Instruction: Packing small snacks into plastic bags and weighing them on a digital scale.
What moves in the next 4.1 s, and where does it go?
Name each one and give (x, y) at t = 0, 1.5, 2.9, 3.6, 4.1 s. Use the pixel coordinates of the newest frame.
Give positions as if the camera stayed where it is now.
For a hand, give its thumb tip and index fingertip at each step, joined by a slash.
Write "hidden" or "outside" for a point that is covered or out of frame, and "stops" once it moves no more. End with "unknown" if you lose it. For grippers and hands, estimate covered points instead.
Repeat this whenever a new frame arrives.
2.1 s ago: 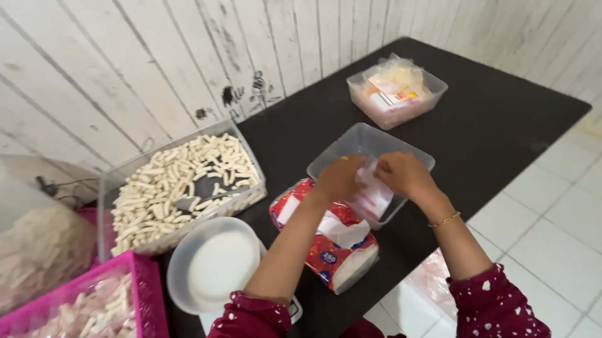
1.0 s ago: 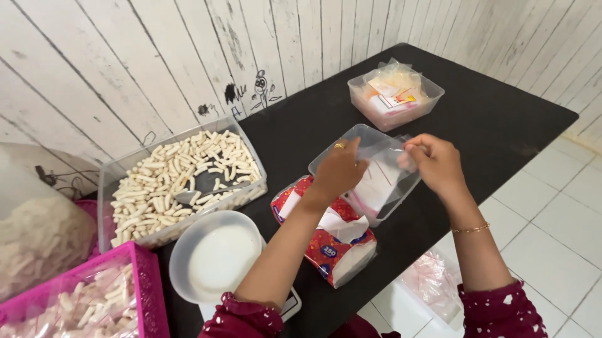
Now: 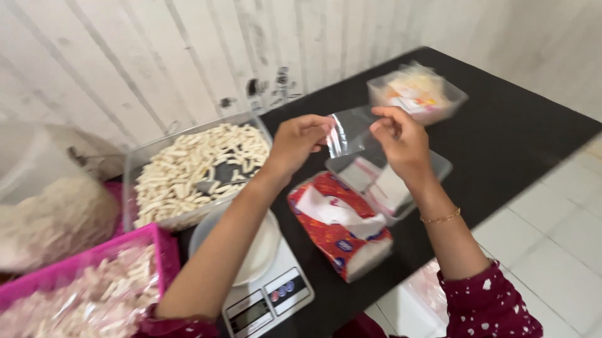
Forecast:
small clear zip bag: (351, 131) (208, 158) (207, 160) (220, 172) (221, 172)
left hand: (328, 129)/(333, 122) (209, 162)/(200, 155) (207, 164)/(200, 156) (234, 178)/(216, 154) (227, 179)/(218, 164)
right hand: (372, 126)/(373, 112) (213, 156)/(214, 153) (214, 162)/(211, 165) (224, 171)/(219, 174) (214, 175)/(220, 174)

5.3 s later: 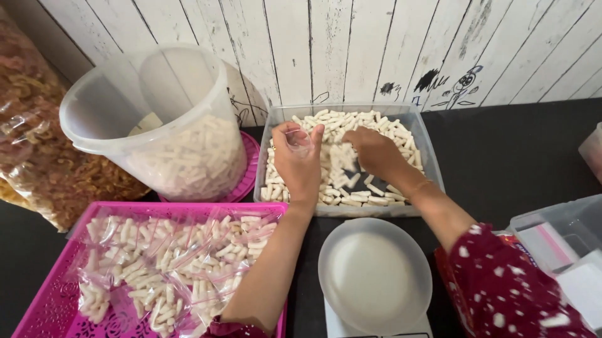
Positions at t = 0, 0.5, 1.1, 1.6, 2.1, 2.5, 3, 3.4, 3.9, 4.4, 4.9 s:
small clear zip bag: (299, 143) (304, 144) (321, 146) (320, 148) (336, 153) (326, 147) (318, 145) (322, 146) (337, 150) stops
metal spoon: hidden (369, 138) (373, 153) (387, 140) (374, 126) (398, 132) (367, 158) (414, 120) (384, 119) (388, 116) (412, 103)
left hand: (323, 126)/(297, 130) (328, 127)/(302, 129) (346, 143)/(325, 140) (341, 145)/(323, 144) (361, 158)/(335, 146) (350, 144)/(326, 140) (340, 138)/(319, 135) (339, 146)/(324, 145) (359, 152)/(333, 144) stops
right hand: (356, 142)/(343, 140) (394, 139)/(382, 136) (383, 142)/(381, 144) (417, 114)/(413, 119) (396, 105)/(392, 114) (417, 108)/(415, 116) (382, 141)/(377, 145) (438, 99)/(434, 105) (407, 98)/(400, 106) (413, 95)/(409, 103) (449, 76)/(441, 85)

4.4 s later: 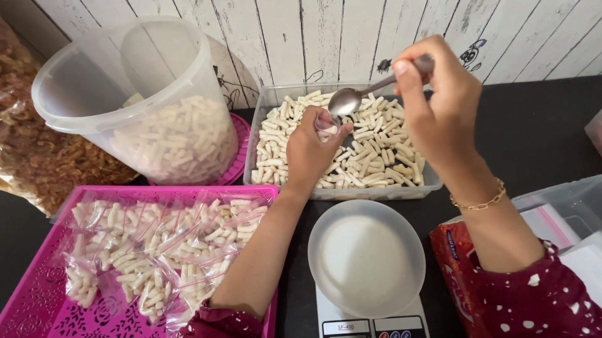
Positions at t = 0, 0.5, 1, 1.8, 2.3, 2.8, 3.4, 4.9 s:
small clear zip bag: (326, 129) (324, 128) (315, 124) (330, 133) (329, 131) (336, 134) (308, 123) (323, 129)
metal spoon: (376, 86) (404, 74) (362, 135) (363, 102) (369, 92) (373, 99) (359, 135) (395, 84)
left hand: (351, 128)/(329, 124) (353, 129)/(328, 124) (342, 120)/(317, 117) (354, 132)/(333, 123) (357, 128)/(333, 124) (364, 136)/(347, 117) (332, 112)/(310, 113) (341, 130)/(322, 126)
right hand: (402, 61)/(398, 71) (443, 42)/(435, 53) (379, 117)/(375, 119) (382, 78)/(375, 88) (400, 65)/(391, 70) (404, 66)/(394, 74) (377, 114)/(374, 117) (428, 59)/(428, 60)

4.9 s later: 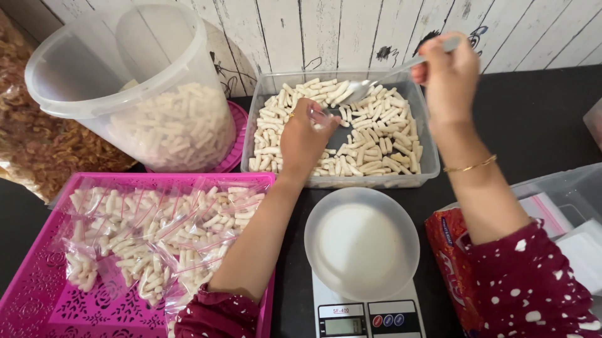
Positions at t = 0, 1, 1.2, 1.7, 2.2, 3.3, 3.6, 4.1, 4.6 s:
small clear zip bag: (320, 118) (330, 123) (338, 123) (373, 128) (357, 219) (350, 238) (349, 246) (345, 272) (343, 249)
metal spoon: (393, 72) (416, 85) (399, 136) hidden hidden (363, 147) stops
left hand: (338, 119)/(319, 115) (331, 102)/(333, 105) (337, 105)/(332, 108) (381, 108)/(372, 106) (367, 230)/(368, 186) (327, 209)/(323, 177) (315, 204)/(320, 181) (312, 205)/(319, 184) (325, 203)/(326, 183)
right hand: (428, 47)/(427, 47) (460, 50)/(450, 57) (436, 120)/(431, 117) (412, 132)/(419, 124) (381, 217)/(379, 200) (373, 221)/(372, 222) (381, 218)/(376, 211) (380, 232)/(374, 224) (361, 223)/(359, 223)

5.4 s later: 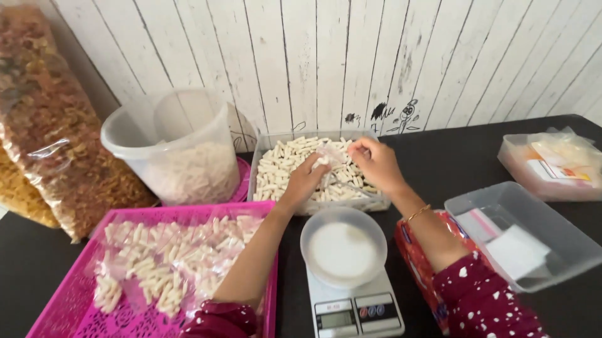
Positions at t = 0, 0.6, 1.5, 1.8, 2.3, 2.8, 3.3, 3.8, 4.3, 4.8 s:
small clear zip bag: (328, 158) (322, 165) (325, 169) (326, 171) (340, 165) (331, 221) (329, 246) (327, 250) (325, 247) (319, 239)
left hand: (334, 164)/(327, 155) (321, 165)/(322, 164) (325, 168)/(323, 166) (324, 170)/(324, 167) (341, 169)/(343, 158) (315, 207)/(319, 193) (292, 212)/(292, 197) (294, 213)/(293, 201) (300, 219)/(299, 209) (308, 227)/(306, 225)
right hand: (350, 153)/(349, 151) (349, 168)/(349, 166) (345, 172)/(345, 172) (344, 173)/(344, 173) (355, 160)/(354, 156) (342, 215)/(339, 207) (343, 216)/(340, 212) (352, 220)/(353, 219) (332, 225)/(332, 225) (336, 229)/(335, 228)

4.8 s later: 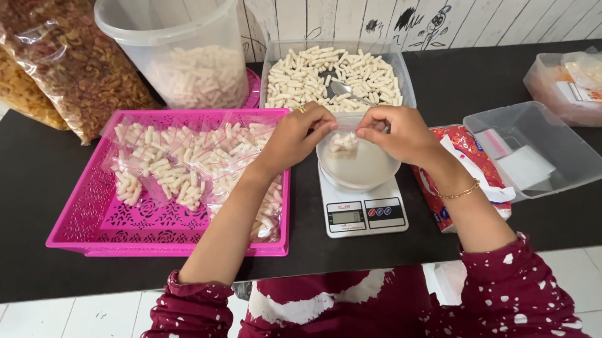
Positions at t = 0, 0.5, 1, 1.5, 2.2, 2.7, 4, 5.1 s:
small clear zip bag: (344, 141) (338, 137) (228, 195) hidden hidden hidden hidden hidden
small clear zip bag: hidden hidden hidden hidden (509, 155) (525, 136) (355, 69) (358, 64)
left hand: (334, 127)/(333, 126) (335, 127)/(332, 124) (147, 137)/(173, 141) (185, 177)/(193, 170) (495, 143)/(488, 140) (521, 128)/(521, 128) (361, 65)/(355, 60) (348, 66)/(346, 60)
right hand: (362, 132)/(361, 132) (345, 125)/(344, 123) (243, 189)/(232, 186) (292, 197)/(292, 184) (520, 163)/(513, 150) (546, 129)/(548, 132) (355, 72)/(359, 68) (367, 63)/(368, 70)

